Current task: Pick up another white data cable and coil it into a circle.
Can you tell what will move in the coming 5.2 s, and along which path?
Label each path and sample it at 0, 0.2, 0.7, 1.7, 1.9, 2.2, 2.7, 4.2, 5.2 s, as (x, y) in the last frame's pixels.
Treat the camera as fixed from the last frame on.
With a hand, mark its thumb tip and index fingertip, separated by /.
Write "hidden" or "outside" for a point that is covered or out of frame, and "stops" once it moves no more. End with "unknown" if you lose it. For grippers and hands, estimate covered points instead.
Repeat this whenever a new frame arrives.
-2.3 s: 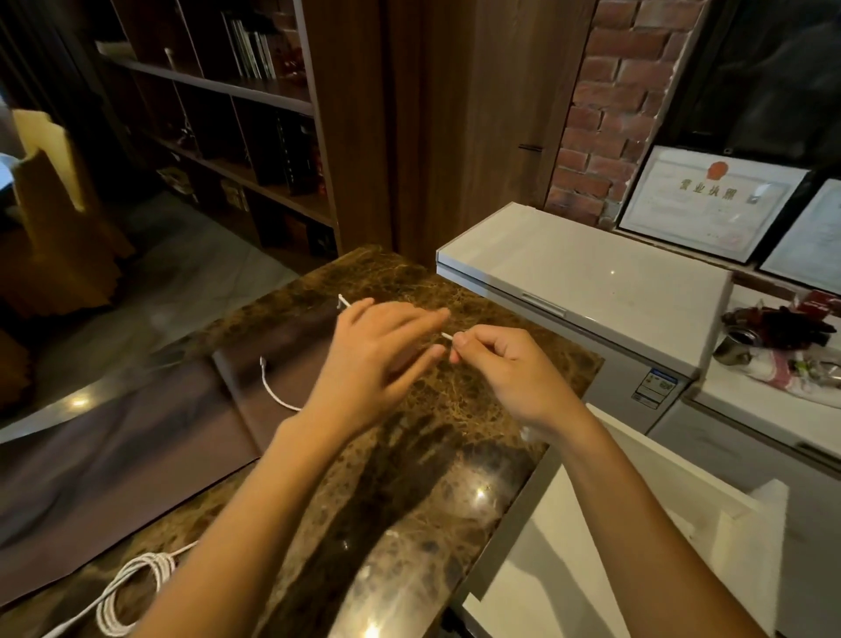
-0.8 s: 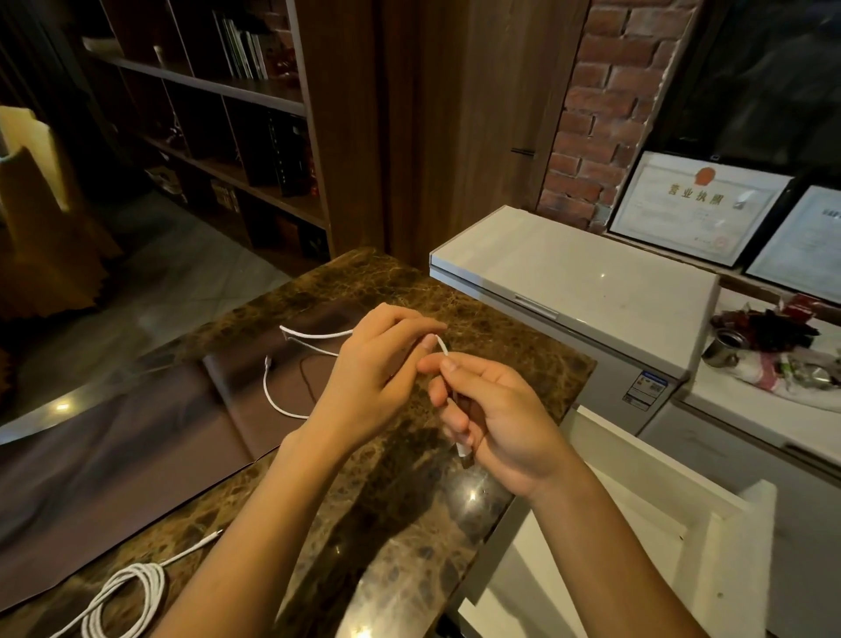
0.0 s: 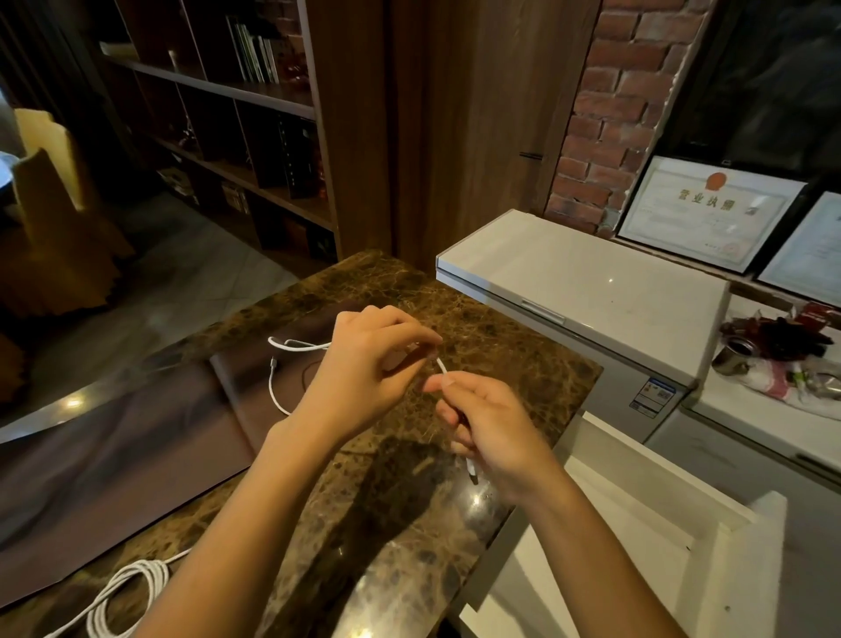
white data cable: (315, 347) (321, 361) (348, 415) (337, 412) (336, 409) (328, 410) (314, 418) (428, 409) (441, 458)
left hand: (433, 355)/(442, 341) (432, 347)/(439, 345) (471, 407)/(481, 432) (473, 412)/(458, 429) (484, 412)/(464, 431) (483, 389)/(451, 429) (453, 408)/(438, 432) (425, 408)/(430, 439) (454, 474)/(442, 507)
right hand: (445, 377)/(421, 394) (463, 358)/(447, 387) (478, 313)/(446, 327) (460, 370)/(436, 391) (464, 366)/(434, 385) (450, 399)/(422, 410) (435, 401)/(408, 395) (439, 400)/(425, 439) (429, 417)/(412, 451)

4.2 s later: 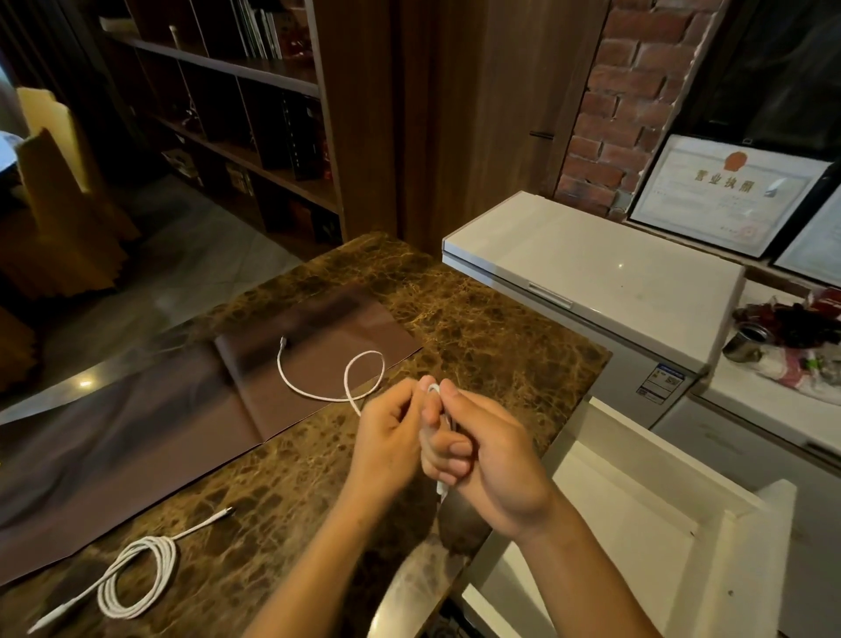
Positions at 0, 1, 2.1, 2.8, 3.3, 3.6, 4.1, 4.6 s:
white data cable: (432, 392) (446, 441) (444, 467) (463, 427) (472, 442) (443, 488) (442, 460) (453, 420)
left hand: (429, 391)/(434, 422) (458, 457)/(446, 490) (430, 424)/(428, 468) (459, 473)/(463, 505) (474, 479)/(460, 515) (461, 413)/(418, 468) (466, 389)/(418, 435) (472, 457)/(495, 475)
right hand: (444, 383)/(429, 422) (434, 400)/(416, 434) (436, 419)/(428, 458) (462, 368)/(449, 396) (464, 390)/(446, 422) (432, 448)/(416, 491) (427, 456)/(427, 509) (472, 382)/(476, 427)

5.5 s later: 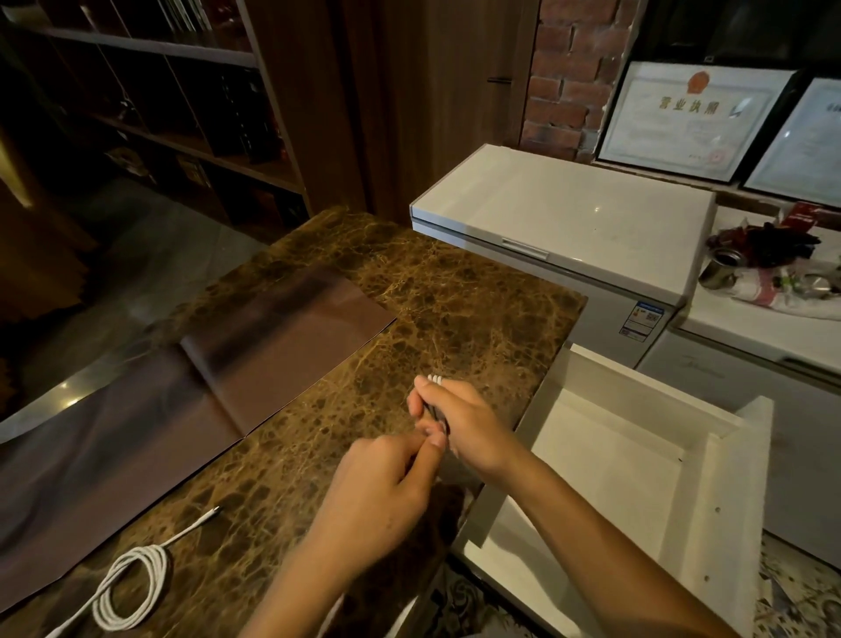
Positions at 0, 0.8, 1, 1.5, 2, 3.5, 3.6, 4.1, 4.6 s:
white data cable: (436, 410) (398, 460) (399, 462) (410, 397) (433, 386) (407, 443) (418, 444) (418, 441) (411, 440)
left hand: (445, 429)/(433, 477) (410, 349)/(352, 405) (419, 343)/(362, 401) (422, 397)/(439, 418) (419, 415)/(452, 424) (368, 403)/(412, 433) (381, 409)/(413, 428) (394, 433)/(413, 432) (394, 437)/(402, 410)
right hand: (417, 377)/(416, 417) (377, 419)/(384, 484) (378, 419)/(394, 481) (417, 350)/(420, 396) (449, 331)/(473, 388) (419, 384)/(414, 430) (421, 387)/(426, 425) (422, 383)/(423, 422) (416, 384)/(410, 421)

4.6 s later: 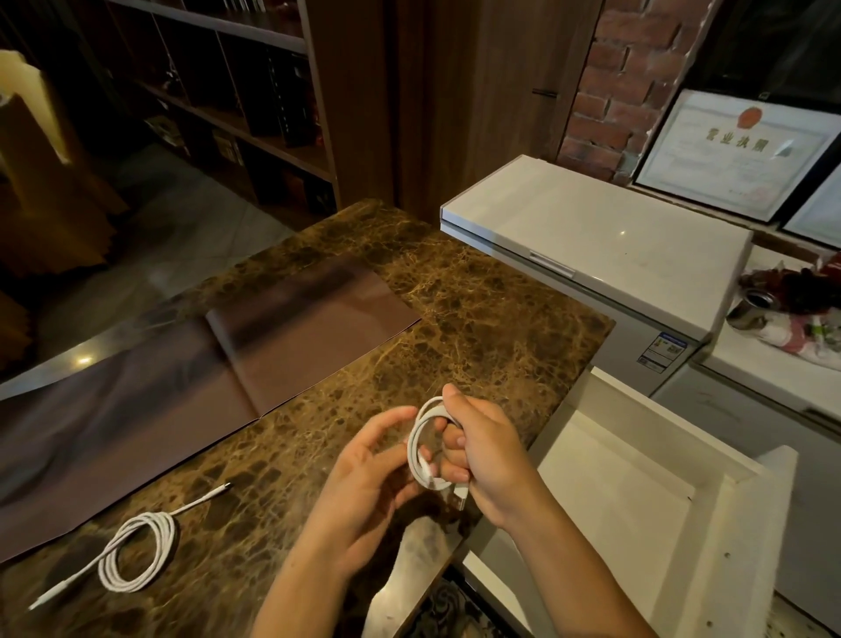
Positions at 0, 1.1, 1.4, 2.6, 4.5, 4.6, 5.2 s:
white data cable: (435, 445) (450, 431) (448, 429) (408, 435) (425, 442) (423, 443) (418, 443)
left hand: (418, 439)/(427, 413) (438, 473)/(462, 442) (435, 455)/(442, 433) (388, 415)/(394, 395) unknown
right hand: (446, 388)/(437, 426) (469, 380)/(456, 413) (466, 383)/(454, 416) (439, 414)/(421, 443) (425, 425)/(409, 415) (422, 426)/(408, 417) (478, 397)/(469, 378)

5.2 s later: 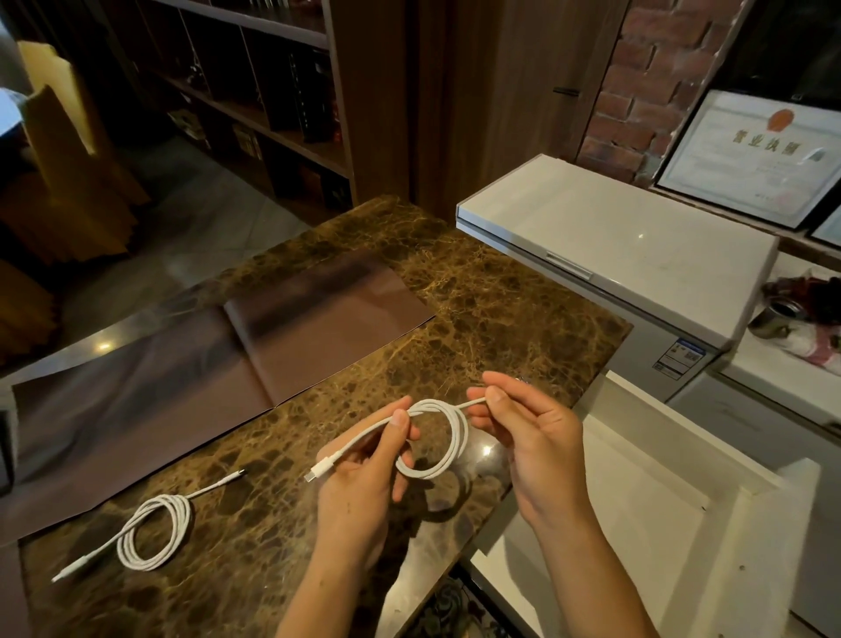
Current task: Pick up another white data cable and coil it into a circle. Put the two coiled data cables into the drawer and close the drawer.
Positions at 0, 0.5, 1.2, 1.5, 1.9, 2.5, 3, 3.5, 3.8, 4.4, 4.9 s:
white data cable: (431, 438) (395, 450) (368, 458) (325, 460) (227, 496) (212, 535) (218, 533) (349, 504) (526, 498) (692, 528) (612, 497)
white data cable: (154, 531) (154, 531) (154, 531) (154, 531) (154, 531) (147, 533) (163, 529) (279, 491) (437, 477) (623, 525) (546, 507)
left hand: (400, 413)/(413, 396) (363, 419)/(386, 436) (333, 434)/(347, 432) (281, 440)/(302, 426) (197, 510)/(197, 473) (111, 522)/(112, 495) (153, 504)/(149, 501) (273, 467)/(261, 468) (427, 454)/(416, 457) (596, 503)/(600, 522) (528, 495)/(519, 508)
right hand: (492, 394)/(484, 376) (467, 404)/(459, 385) (377, 454)/(392, 394) (335, 458)/(342, 398) (256, 474)/(250, 453) (226, 506)/(234, 479) (222, 500)/(232, 485) (358, 472)/(360, 459) (525, 463)/(521, 453) (665, 503)/(661, 499) (602, 486)/(621, 496)

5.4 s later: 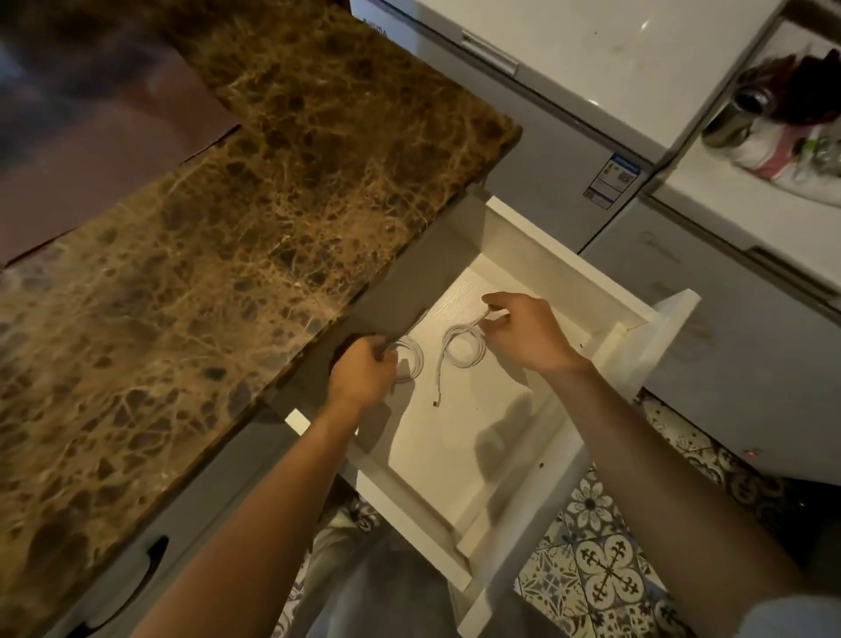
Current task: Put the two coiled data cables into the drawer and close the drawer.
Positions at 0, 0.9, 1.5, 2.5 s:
white data cable: (463, 346) (430, 371) (430, 371) hidden
white data cable: (401, 359) (367, 380) (367, 380) hidden
white drawer: (476, 399) (454, 392) (432, 398) (382, 314)
left hand: (392, 350)/(392, 351) (409, 582)/outside (386, 565)/(433, 622) (244, 464)/(297, 447)
right hand: (487, 324)/(486, 300) (527, 570)/(541, 526) (483, 547)/(501, 516) (319, 403)/(342, 380)

